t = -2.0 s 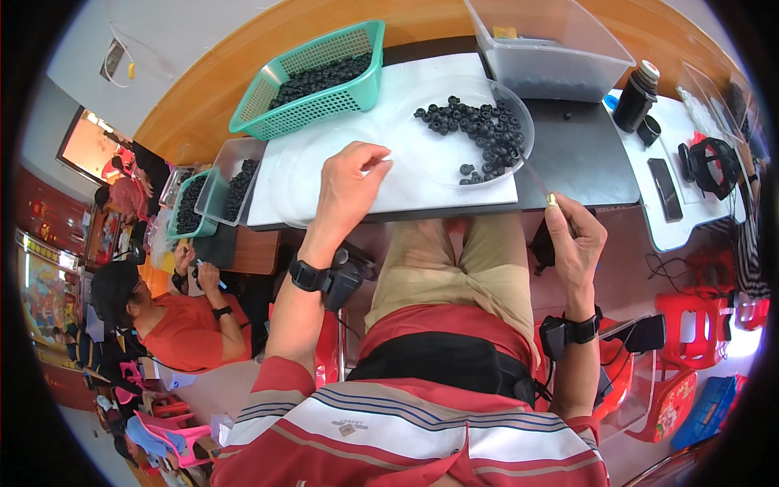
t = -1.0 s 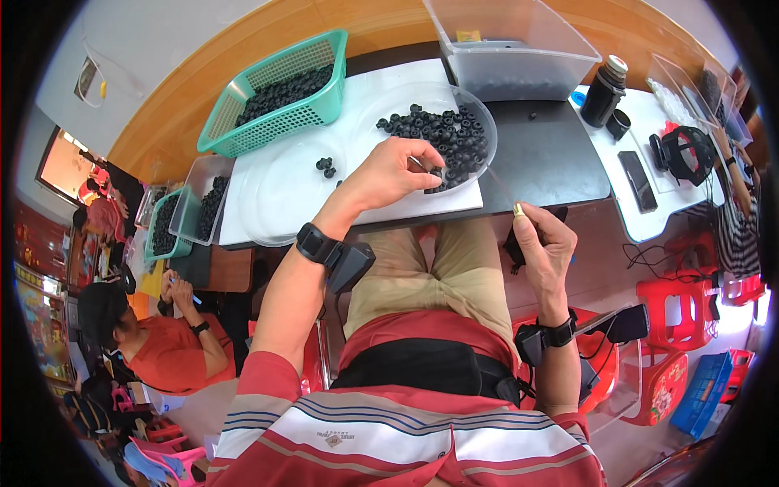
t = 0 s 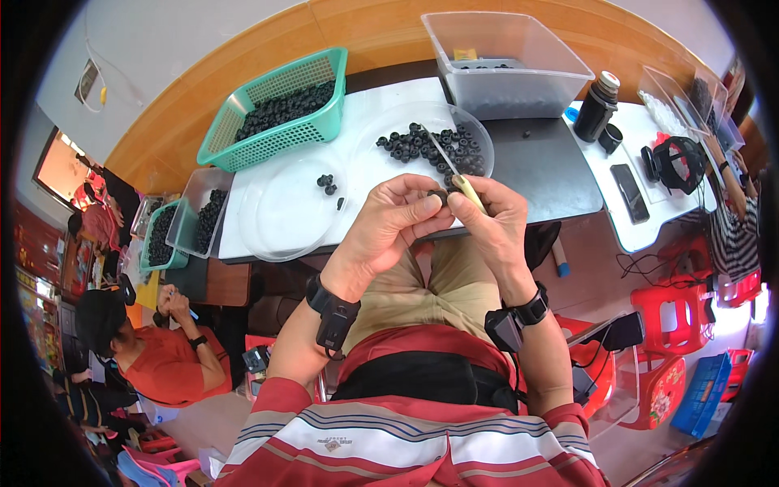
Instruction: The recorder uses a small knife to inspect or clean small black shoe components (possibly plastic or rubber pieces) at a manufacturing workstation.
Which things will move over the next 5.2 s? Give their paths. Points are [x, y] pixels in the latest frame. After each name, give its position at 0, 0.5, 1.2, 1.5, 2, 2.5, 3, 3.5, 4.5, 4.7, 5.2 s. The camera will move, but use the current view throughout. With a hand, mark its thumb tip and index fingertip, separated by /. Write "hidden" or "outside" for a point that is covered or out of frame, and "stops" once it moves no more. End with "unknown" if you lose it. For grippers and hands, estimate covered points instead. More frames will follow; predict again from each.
small knife with pale yellow handle: [455, 178] [452, 206] [494, 192] [466, 220] [469, 225] [473, 230] [478, 233] [479, 235] [507, 218] [510, 218] [516, 207]
small black round component: [438, 196] [431, 198] [433, 219] [427, 206] [427, 211] [428, 212] [426, 208] [423, 207] [421, 226] [412, 223] [347, 195]
left hand: [429, 201]/[434, 183] [416, 196]/[423, 187] [415, 220]/[429, 210] [409, 206]/[420, 197] [411, 215]/[421, 202] [410, 211]/[420, 199] [410, 217]/[419, 204] [409, 214]/[418, 203] [405, 227]/[414, 220] [397, 227]/[405, 219] [344, 199]/[347, 186]
right hand: [452, 198]/[452, 181] [458, 219]/[455, 203] [497, 201]/[494, 193] [472, 232]/[472, 213] [469, 240]/[475, 218] [475, 244]/[479, 222] [479, 247]/[483, 225] [480, 249]/[486, 227] [504, 232]/[512, 211] [510, 232]/[515, 214] [519, 219]/[519, 207]

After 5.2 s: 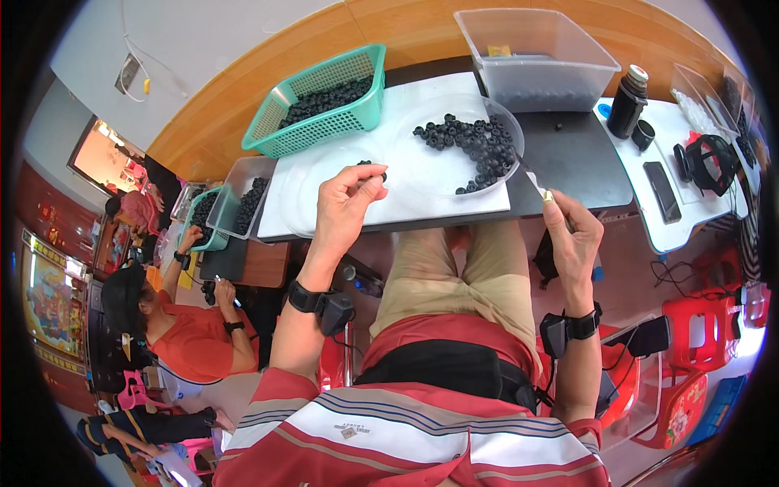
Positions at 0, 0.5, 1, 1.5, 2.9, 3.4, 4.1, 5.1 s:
small knife with pale yellow handle: [544, 194] [550, 175] [549, 180] [550, 182] [480, 185] [470, 199] [471, 214] [489, 215]
small black round component: [382, 177] [358, 170] hidden hidden hidden hidden hidden hidden
small black round component: [460, 191] [460, 191] [460, 191] [471, 181] [458, 192] [443, 194] [442, 193] [448, 201]
left hand: [379, 180]/[383, 169] [362, 175]/[361, 163] [444, 182]/[442, 168] [465, 190]/[463, 178] [447, 196]/[460, 181] [437, 198]/[448, 187] [436, 196]/[443, 195] [437, 202]/[446, 198]
right hand: [546, 205]/[547, 194] [553, 184]/[553, 177] [551, 188]/[550, 182] [550, 190]/[551, 184] [465, 205]/[472, 185] [469, 215]/[474, 198] [471, 228]/[477, 207] [490, 229]/[494, 209]

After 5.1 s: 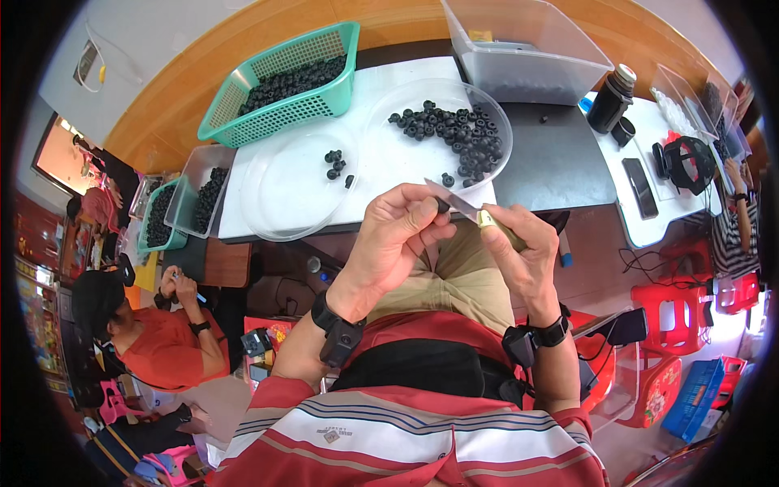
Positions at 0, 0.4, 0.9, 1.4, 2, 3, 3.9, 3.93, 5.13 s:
small knife with pale yellow handle: [480, 217] [496, 208] [510, 215] [516, 222] [524, 224] [499, 211] [529, 181] [530, 179] [530, 162]
small black round component: [441, 205] [403, 191] [335, 161] hidden hidden hidden hidden hidden hidden
small black round component: [448, 180] [448, 180] [448, 180] [448, 180] [456, 173] [471, 181] [363, 167] [358, 166] hidden
left hand: [425, 203]/[434, 198] [396, 196]/[394, 185] [335, 167]/[332, 157] [428, 174]/[428, 162] [453, 182]/[451, 173] [453, 180]/[466, 175] [367, 176]/[362, 164] [361, 174]/[355, 162] [418, 140]/[418, 124]
right hand: [481, 232]/[485, 209] [498, 221]/[501, 205] [513, 228]/[514, 214] [519, 234]/[519, 220] [529, 236]/[526, 223] [500, 223]/[507, 202] [532, 194]/[530, 183] [532, 192]/[531, 181] [533, 171]/[530, 164]

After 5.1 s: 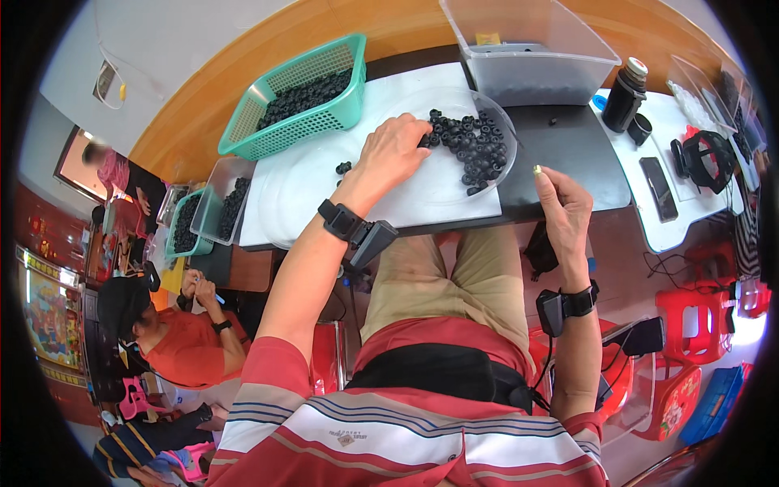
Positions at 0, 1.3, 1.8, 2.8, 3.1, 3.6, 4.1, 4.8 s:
small knife with pale yellow handle: [537, 167] [481, 175] [484, 178] [465, 220] [499, 198] [472, 227] [489, 214] [479, 227]
small black round component: [425, 141] [471, 194] [463, 205] [440, 201] [439, 209] [437, 203] [425, 213] [434, 217]
left hand: [425, 149]/[426, 133] [455, 194]/[464, 182] [453, 208]/[463, 192] [425, 200]/[439, 197] [421, 208]/[436, 202] [423, 208]/[433, 195] [411, 213]/[426, 207] [415, 212]/[426, 206]
right hand: [539, 177]/[538, 169] [476, 197]/[478, 177] [476, 202]/[470, 187] [468, 236]/[472, 212] [498, 214]/[498, 198] [474, 243]/[478, 217] [495, 227]/[499, 207] [480, 247]/[485, 223]

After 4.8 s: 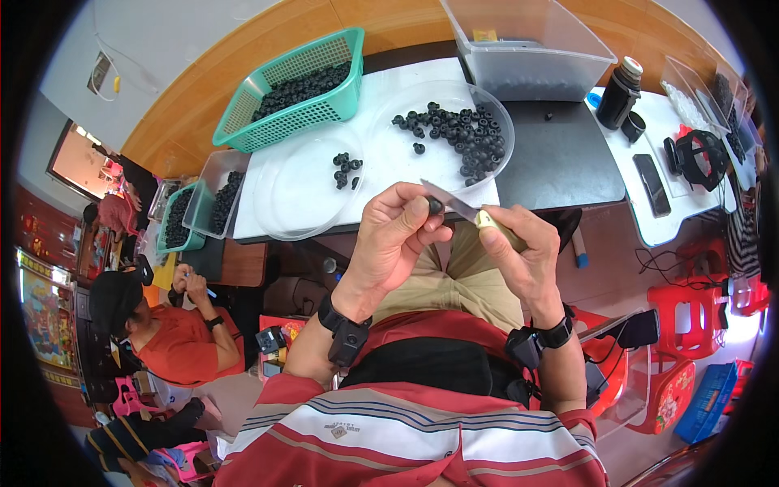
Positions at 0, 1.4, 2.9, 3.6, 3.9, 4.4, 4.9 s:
small knife with pale yellow handle: [478, 217] [533, 144] [534, 154] [530, 157] [529, 157] [517, 173] [467, 188]
small black round component: [435, 206] [418, 203] [343, 169] hidden hidden hidden hidden
small black round component: [419, 147] [419, 147] [419, 147] [420, 149] [431, 150] [427, 148] [434, 160]
left hand: [416, 201]/[426, 195] [418, 209]/[419, 198] [344, 177]/[341, 164] [420, 155]/[421, 144] [433, 157]/[430, 148] [424, 154]/[427, 141] [417, 169]/[425, 151]
right hand: [480, 236]/[484, 213] [529, 155]/[530, 154] [528, 164]/[532, 166] [523, 168]/[527, 164] [522, 168]/[527, 165] [508, 187]/[514, 177] [468, 202]/[473, 184]

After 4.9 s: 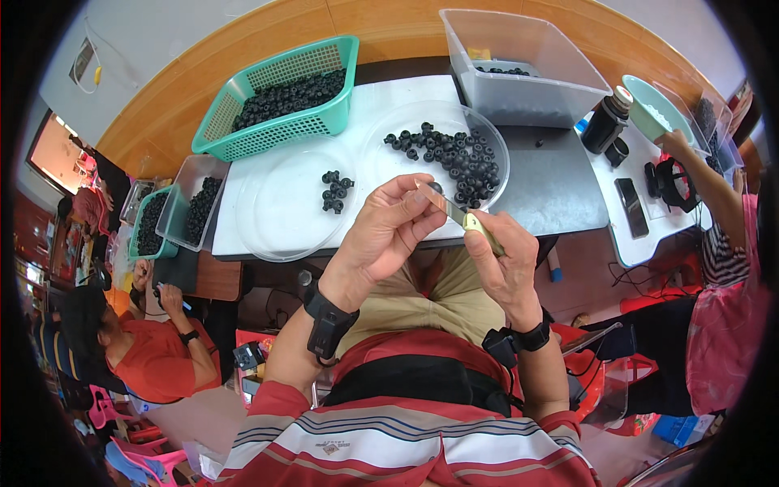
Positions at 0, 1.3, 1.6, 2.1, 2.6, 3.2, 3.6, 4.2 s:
small knife with pale yellow handle: [466, 219] [475, 230] [493, 220] [514, 208] [520, 180] [514, 183] stops
small black round component: [435, 189] [429, 214] [404, 208] [339, 196] hidden hidden hidden hidden
small black round component: [411, 155] [411, 155] [411, 155] [411, 155] [411, 155] [426, 165] [435, 175] [427, 191]
left hand: [417, 197]/[426, 179] [412, 218]/[421, 204] [397, 215]/[395, 200] [337, 202]/[335, 189] [404, 164]/[407, 152] [420, 175]/[426, 164] [433, 189]/[435, 173] [426, 198]/[422, 183]
right hand: [467, 234]/[472, 215] [474, 245]/[479, 227] [493, 233]/[493, 219] [514, 220]/[513, 210] [523, 191]/[520, 187] [517, 193]/[514, 188] stops

